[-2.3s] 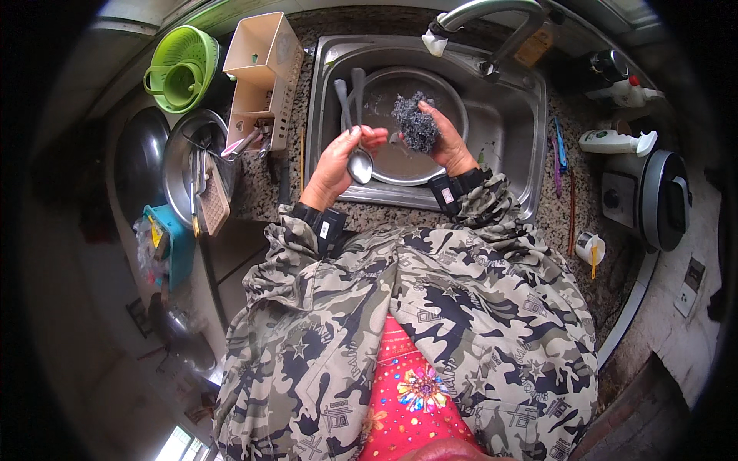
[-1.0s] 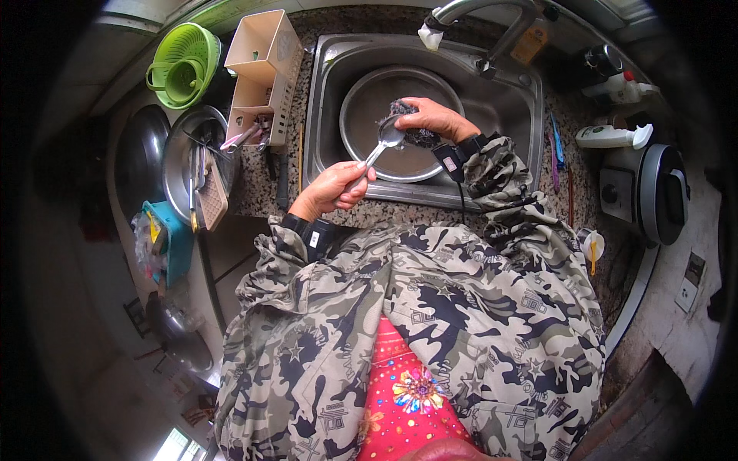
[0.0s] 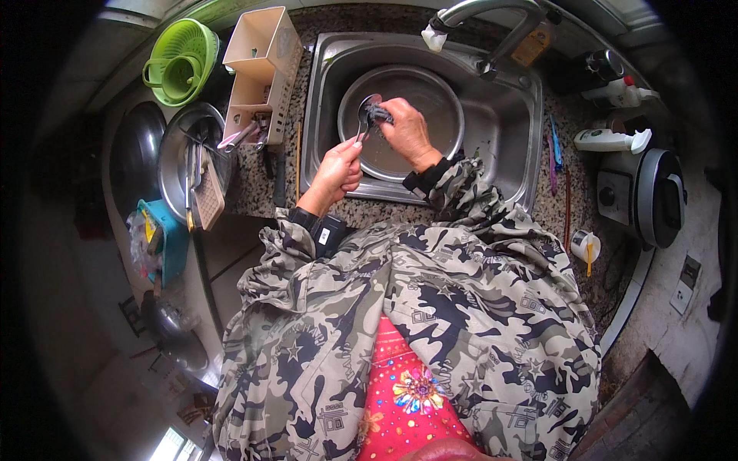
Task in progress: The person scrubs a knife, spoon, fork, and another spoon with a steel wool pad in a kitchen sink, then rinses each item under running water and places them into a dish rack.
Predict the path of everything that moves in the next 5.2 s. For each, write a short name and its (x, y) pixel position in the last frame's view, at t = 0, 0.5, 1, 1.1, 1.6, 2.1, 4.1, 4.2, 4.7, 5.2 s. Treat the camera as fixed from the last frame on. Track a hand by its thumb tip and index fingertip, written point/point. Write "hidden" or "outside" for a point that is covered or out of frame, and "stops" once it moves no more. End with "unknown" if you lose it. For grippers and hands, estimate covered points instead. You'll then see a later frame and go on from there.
pair of metal spoons: (360, 135) (361, 136) (362, 140) (363, 144) (365, 143) (359, 135) (365, 150) (361, 149) (357, 127) (364, 130)
steel wool pad: (378, 113) (376, 118) (375, 122) (378, 122) (405, 121) (399, 120) (389, 114) (419, 112) (420, 120) (387, 95)
left hand: (359, 144)/(366, 140) (360, 147)/(368, 140) (360, 152)/(368, 146) (360, 153)/(367, 148) (359, 154)/(374, 147) (357, 150)/(365, 141) (357, 149)/(352, 167) (353, 149)/(348, 166) (358, 139)/(351, 152) (373, 134)/(364, 154)
right hand: (377, 125)/(378, 111) (379, 127)/(381, 118) (376, 129)/(378, 120) (380, 124)/(382, 117) (393, 111)/(394, 107) (388, 112)/(394, 105) (388, 110)/(394, 102) (414, 102)/(423, 99) (417, 128)/(423, 115) (388, 104)/(393, 85)

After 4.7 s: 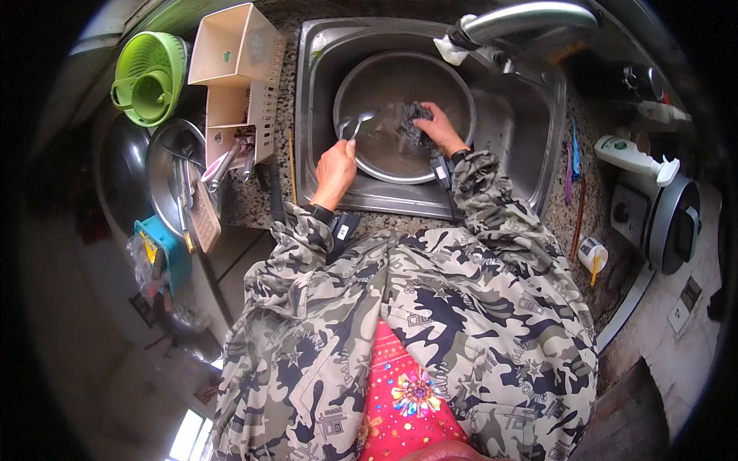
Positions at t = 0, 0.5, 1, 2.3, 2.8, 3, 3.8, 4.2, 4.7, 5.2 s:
pair of metal spoons: (349, 136) (357, 141) (353, 150) (357, 145) (364, 143) (360, 140) (153, 235) (197, 199) hidden hidden
steel wool pad: (415, 121) (378, 104) (377, 106) hidden hidden hidden hidden hidden hidden hidden
grey dishcloth: hidden hidden hidden (374, 110) (399, 108) (400, 105) (416, 128) (436, 143) hidden hidden
left hand: (351, 150)/(345, 162) (366, 146)/(359, 166) (358, 162)/(349, 182) (359, 152)/(361, 165) (357, 168)/(355, 172) (354, 166)/(354, 167) (153, 247)/(164, 249) (196, 220)/(205, 217) (195, 250)/(194, 231) (301, 266)/(306, 245)
right hand: (413, 130)/(417, 115) (379, 113)/(383, 93) (380, 112)/(382, 94) (361, 130)/(369, 120) (410, 92)/(399, 94) (418, 95)/(404, 93) (418, 109)/(424, 94) (428, 143)/(441, 128) (414, 149)/(420, 137) (386, 196)/(392, 180)

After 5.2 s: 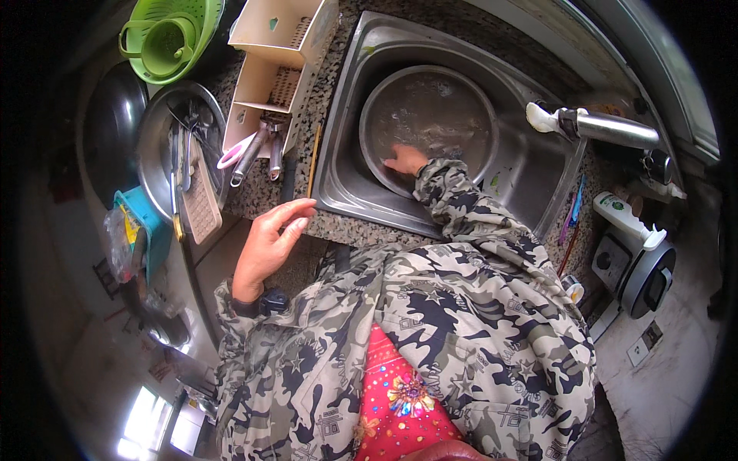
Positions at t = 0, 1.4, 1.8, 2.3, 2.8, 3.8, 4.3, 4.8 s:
grey dishcloth: hidden hidden hidden hidden hidden hidden (408, 115) (385, 128)
single metal spoon: hidden (418, 121) (418, 132) (409, 129) (390, 122) (342, 127) (374, 135) (370, 146)
bunch of small metal spoons: hidden (414, 118) (434, 120) (430, 117) (439, 123) hidden hidden hidden
left hand: (303, 222)/(309, 202) (334, 203)/(340, 195) (364, 175)/(368, 169) (388, 134)/(388, 130) (368, 140)/(375, 140) (350, 134)/(356, 138) (366, 147)/(372, 159) (368, 151)/(368, 165)
right hand: (387, 165)/(394, 151) (409, 126)/(408, 132) (430, 116)/(423, 118) (418, 115)/(410, 114) (431, 121)/(427, 120) (408, 125)/(414, 119) (414, 127)/(405, 115) (391, 124)/(390, 119)

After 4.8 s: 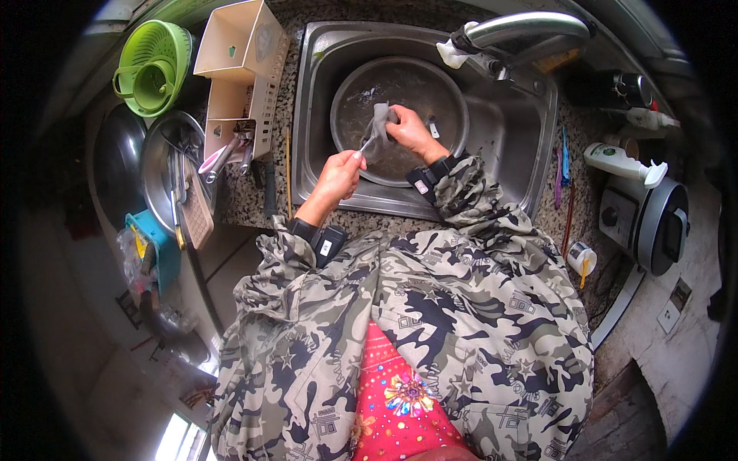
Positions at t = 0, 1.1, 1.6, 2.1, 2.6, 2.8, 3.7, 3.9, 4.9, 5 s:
grey dishcloth: (378, 129) (388, 106) (357, 118) (364, 150) (378, 144) (383, 123) (396, 120) (387, 124) (396, 115) (388, 121)
single metal spoon: (362, 148) (351, 122) (358, 121) (340, 130) (339, 125) (342, 114) (339, 124) (348, 132) (299, 148) (277, 143)
left hand: (360, 153)/(363, 167) (347, 135)/(358, 150) (319, 110)/(326, 113) (319, 108)/(327, 114) (299, 104)/(312, 106) (318, 106)/(334, 107) (334, 127)/(350, 134) (343, 132)/(353, 139) (298, 160)/(301, 182) (283, 163)/(281, 191)
right hand: (383, 123)/(381, 119) (393, 101)/(382, 105) (355, 120)/(347, 122) (361, 148)/(359, 157) (379, 146)/(371, 145) (382, 143)/(376, 127) (401, 120)/(388, 117) (397, 122)/(384, 120) (394, 110)/(392, 111) (379, 119)/(385, 111)

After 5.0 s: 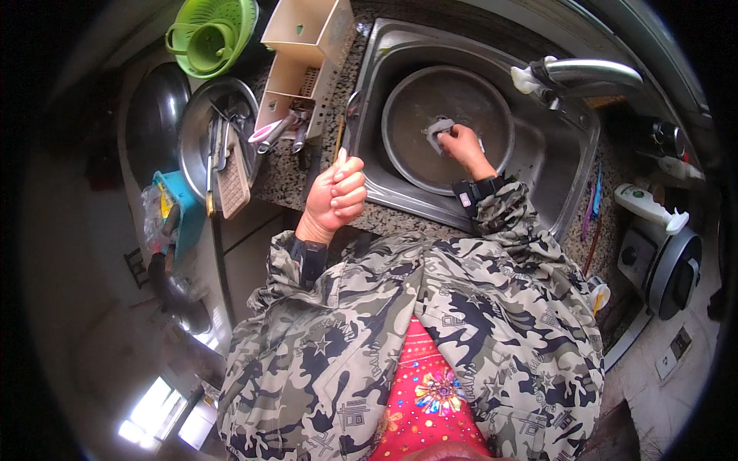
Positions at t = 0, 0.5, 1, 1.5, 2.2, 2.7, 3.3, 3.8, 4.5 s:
single metal spoon: (345, 130) (398, 167) (394, 173) (394, 169) (401, 154) (336, 158) hidden hidden hidden
left hand: (345, 151)/(341, 178) (385, 168)/(385, 193) (398, 158)/(403, 177) (400, 157)/(402, 175) (361, 184)/(375, 197) (320, 178)/(321, 191) (219, 152)/(241, 146) (318, 170)/(335, 169) (446, 168)/(450, 177)
right hand: (436, 129)/(442, 122) (413, 125)/(408, 134) (411, 129)/(411, 137) (412, 124)/(412, 134) (440, 112)/(435, 122) (440, 104)/(432, 114) (487, 130)/(492, 136) (482, 129)/(486, 132) (500, 163)/(499, 169)

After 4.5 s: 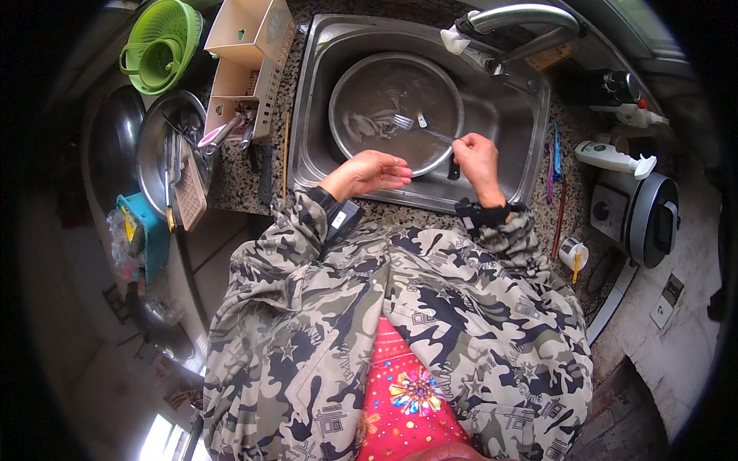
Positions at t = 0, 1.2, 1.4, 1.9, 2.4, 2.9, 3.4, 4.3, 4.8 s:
grey dishcloth: (367, 124) hidden hidden (390, 128) (399, 99) (376, 122) (388, 119) (382, 100) (403, 96)
metal fork: (431, 134) (355, 127) (372, 128) (379, 132) (375, 143) (371, 143) (369, 142) (374, 125) (369, 117)
left hand: (399, 156)/(406, 165) (356, 144)/(360, 149) (367, 145)/(372, 158) (380, 142)/(383, 159) (374, 151)/(371, 172) (372, 141)/(372, 164) (368, 152)/(363, 174) (380, 125)/(377, 149) (370, 128)/(368, 151)
right hand: (455, 142)/(455, 149) (401, 107)/(406, 90) (405, 126)/(405, 112) (402, 130)/(393, 120) (399, 103)/(404, 97) (379, 115)/(377, 112) (384, 109)/(392, 105) (393, 96)/(384, 102) (418, 86)/(404, 86)

